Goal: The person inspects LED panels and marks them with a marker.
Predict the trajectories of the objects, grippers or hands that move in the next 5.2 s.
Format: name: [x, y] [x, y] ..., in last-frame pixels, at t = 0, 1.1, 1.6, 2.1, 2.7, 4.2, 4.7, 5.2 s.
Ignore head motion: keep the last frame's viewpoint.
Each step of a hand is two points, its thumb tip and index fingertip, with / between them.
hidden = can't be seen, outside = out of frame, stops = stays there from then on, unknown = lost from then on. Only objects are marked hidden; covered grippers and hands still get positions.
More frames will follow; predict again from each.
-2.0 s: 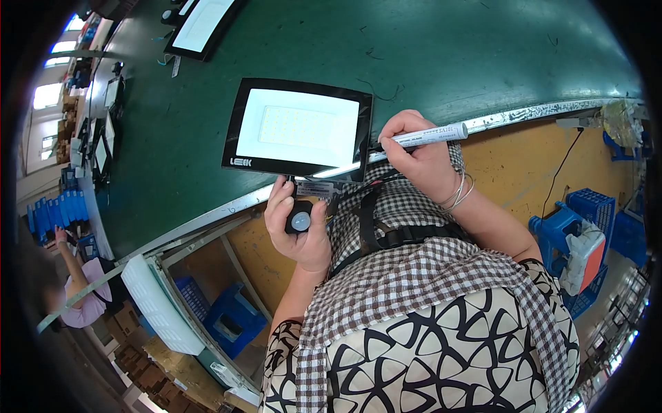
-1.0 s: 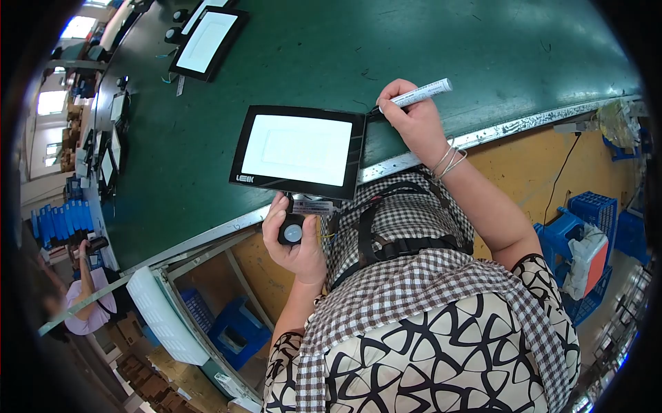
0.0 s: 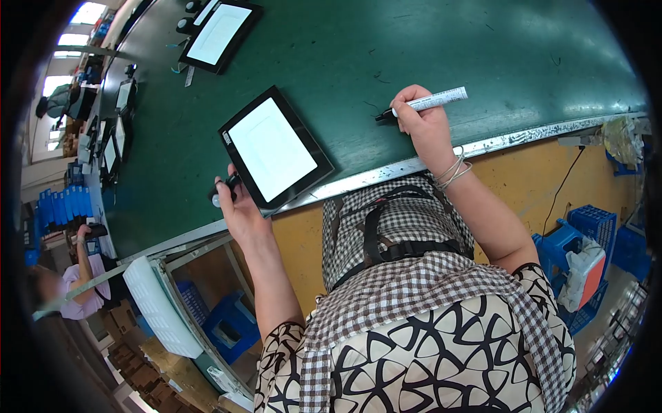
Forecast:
black LED floodlight panel with sensor: [274, 150] [282, 136] [281, 137] [283, 135] [282, 135] [257, 152] [251, 158] [248, 153]
white marker with black tip: [425, 103] [376, 147] [377, 148] [363, 120] [364, 88] [372, 71] [361, 107] [383, 81]
left hand: [224, 184]/[221, 176] [225, 151]/[214, 146] [226, 148]/[214, 144] [226, 146]/[214, 142] [222, 145]/[216, 142] [201, 100]/[209, 113] [204, 92]/[212, 105] [204, 103]/[210, 98]
right hand: [394, 103]/[395, 107] [347, 162]/[353, 161] [348, 161]/[353, 160] [337, 140]/[341, 141] [336, 99]/[340, 102] [340, 84]/[343, 87] [333, 125]/[337, 127] [353, 88]/[354, 89]

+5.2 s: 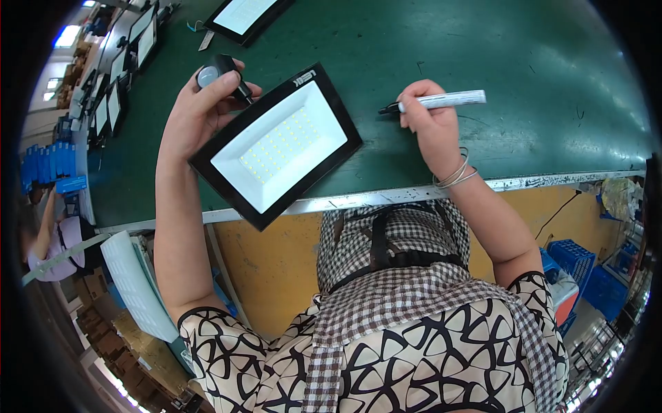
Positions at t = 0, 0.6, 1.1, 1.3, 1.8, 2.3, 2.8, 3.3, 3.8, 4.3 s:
black LED floodlight panel with sensor: [277, 146] [336, 172] [328, 178] [327, 178] [327, 177] [230, 179] [315, 187] [316, 187] [151, 188] [98, 159]
white marker with black tip: [435, 101] [450, 117] [362, 122] [359, 124] [354, 125] [457, 91] [279, 107] [254, 133] outside [476, 91]
left hand: [237, 76]/[241, 71] [343, 246]/[351, 247] [342, 248]/[355, 248] [342, 248]/[354, 247] [342, 248]/[352, 246] [262, 239]/[243, 230] [335, 263]/[342, 263] [333, 264]/[341, 261] [191, 219]/[166, 205] [115, 151]/[116, 163]
right hand: [403, 99]/[404, 100] [414, 117]/[415, 121] [333, 145]/[339, 143] [330, 147]/[337, 146] [328, 143]/[333, 142] [427, 77]/[427, 83] [259, 138]/[266, 139] [246, 160]/[254, 158] outside [463, 79]/[458, 85]

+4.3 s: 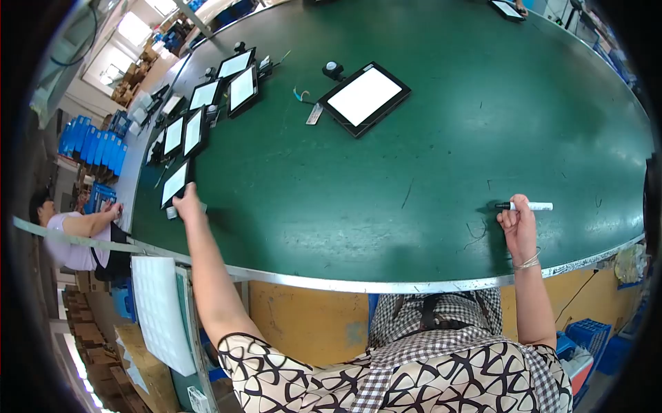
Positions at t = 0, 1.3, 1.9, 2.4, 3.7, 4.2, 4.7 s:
black LED floodlight panel with sensor: [177, 183] [171, 195] stops
black LED floodlight panel with sensor: [364, 97] [420, 234] [421, 234] [421, 235] [427, 233] stops
white marker with black tip: [525, 206] [514, 255] [484, 271] [488, 269] [462, 191] [444, 185] [443, 163]
left hand: [191, 181]/[185, 192] [384, 213]/[384, 210] [390, 212]/[389, 208] [388, 212]/[387, 208] [395, 210]/[398, 202] [396, 213]/[397, 204] [397, 215]/[398, 205]
right hand: [518, 196]/[514, 202] [495, 254]/[496, 256] [464, 277]/[466, 275] [468, 270]/[468, 270] [434, 197]/[435, 198] [414, 192]/[416, 193] [416, 169]/[418, 171]

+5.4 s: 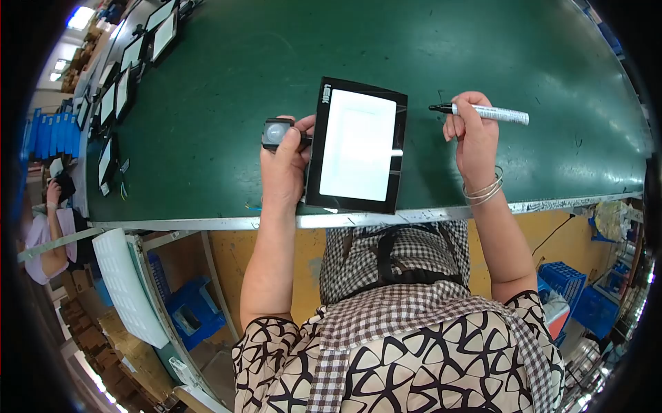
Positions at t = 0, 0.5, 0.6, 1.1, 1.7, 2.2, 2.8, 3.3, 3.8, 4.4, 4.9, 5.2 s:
black LED floodlight panel with sensor: [359, 146] [356, 135] [357, 132] [357, 132] [308, 145] [310, 156] [311, 161] [284, 155] [326, 128] [363, 184] stops
white marker with black tip: [481, 112] [368, 181] [359, 179] [348, 185] [507, 174] [449, 172] [411, 140] [423, 120] [477, 108] [464, 146] [472, 195] [422, 156]
left hand: [293, 128]/[294, 119] [284, 124]/[296, 119] [285, 124]/[296, 119] [285, 124]/[296, 119] [250, 105]/[257, 102] [272, 127]/[261, 119] [261, 135]/[257, 129] [232, 130]/[240, 127] [305, 175]/[301, 139] [365, 255]/[373, 256] stops
right hand: [459, 99]/[457, 102] [329, 200]/[333, 200] [320, 196]/[324, 196] [313, 200]/[316, 198] [489, 160]/[488, 164] [423, 168]/[423, 170] [382, 145]/[384, 149] [394, 119]/[394, 123] [454, 93]/[451, 94] [430, 147]/[430, 150] [438, 197]/[440, 199] [386, 168]/[388, 170]

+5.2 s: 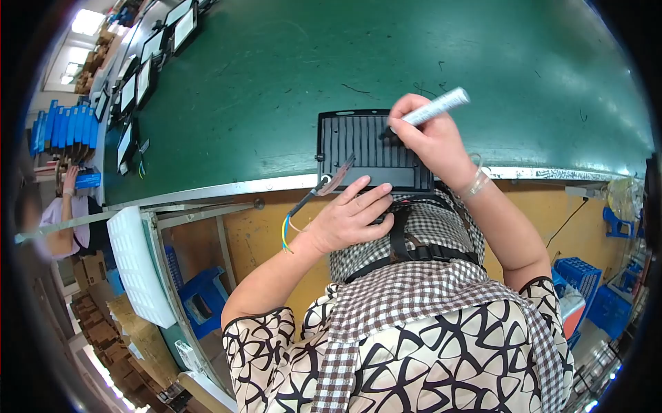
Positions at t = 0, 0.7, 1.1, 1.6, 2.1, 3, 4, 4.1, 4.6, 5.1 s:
black LED floodlight panel with sensor: [372, 153] [359, 114] [173, 115] [154, 119] [154, 119] [154, 119] [154, 119] [154, 119] [154, 119] hidden
white marker with black tip: [426, 112] [517, 79] [547, 152] [520, 147] [527, 178] [548, 221] [531, 231] [531, 231] [524, 234] [499, 270]
white marker cap: hidden hidden hidden hidden hidden hidden [488, 202] [489, 203] [473, 216] [457, 240]
left hand: [376, 219]/[385, 221] [333, 176]/[326, 165] [142, 155]/[145, 158] [355, 195]/[357, 192] [417, 213]/[418, 209] [406, 206]/[402, 202] [488, 205]/[487, 191] [489, 206]/[488, 192] [480, 224]/[484, 211] [475, 251]/[464, 236]
right hand: [393, 123]/[395, 126] [490, 67]/[487, 68] [539, 137]/[533, 139] [508, 134]/[504, 136] [512, 165]/[510, 166] [536, 207]/[536, 204] [534, 222]/[526, 220] [533, 222]/[525, 219] [512, 228]/[506, 227] [499, 283]/[502, 266]

